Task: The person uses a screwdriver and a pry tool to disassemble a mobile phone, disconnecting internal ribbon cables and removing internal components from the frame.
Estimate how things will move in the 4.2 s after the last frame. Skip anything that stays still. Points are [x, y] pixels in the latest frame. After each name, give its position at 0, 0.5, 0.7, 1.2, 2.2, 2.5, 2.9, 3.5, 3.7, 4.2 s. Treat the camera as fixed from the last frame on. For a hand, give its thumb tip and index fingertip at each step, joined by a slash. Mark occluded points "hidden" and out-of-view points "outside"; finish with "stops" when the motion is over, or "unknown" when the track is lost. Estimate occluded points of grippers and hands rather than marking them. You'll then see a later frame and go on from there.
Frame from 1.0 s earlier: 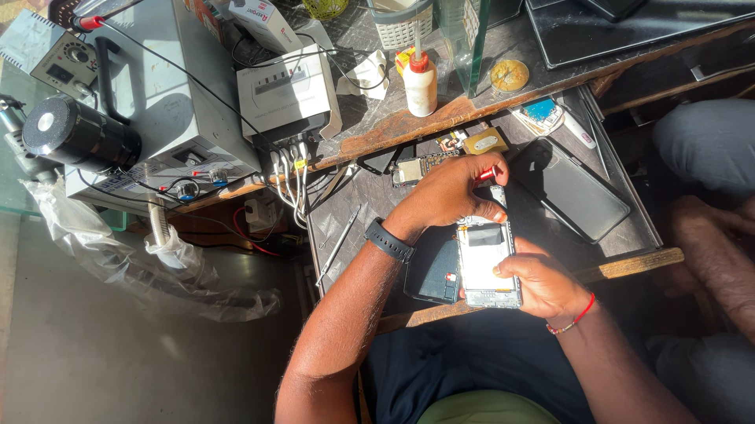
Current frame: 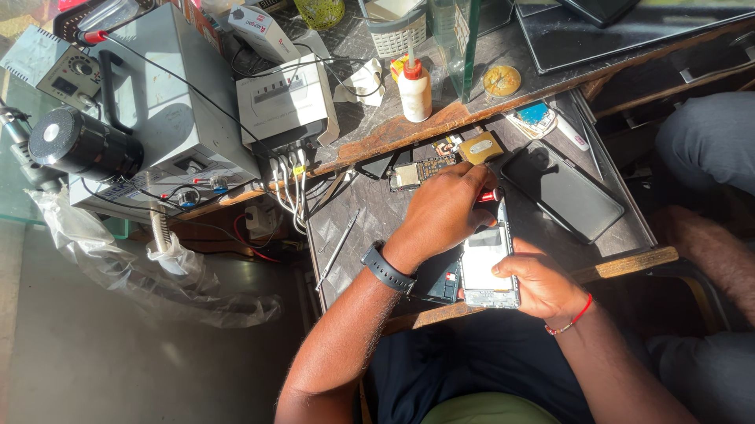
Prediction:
small red screwdriver: [487, 197] [488, 194] [490, 191] [493, 192] [488, 206] [480, 206] [438, 222] [459, 230] [462, 221] [458, 224]
left hand: [491, 222]/[491, 186] [487, 225]/[500, 182] [487, 226]/[501, 179] [479, 230]/[498, 181] [482, 228]/[497, 184] [476, 234]/[497, 186] [442, 243]/[423, 219] [458, 237]/[462, 221] [459, 231]/[463, 217] [457, 236]/[462, 225]

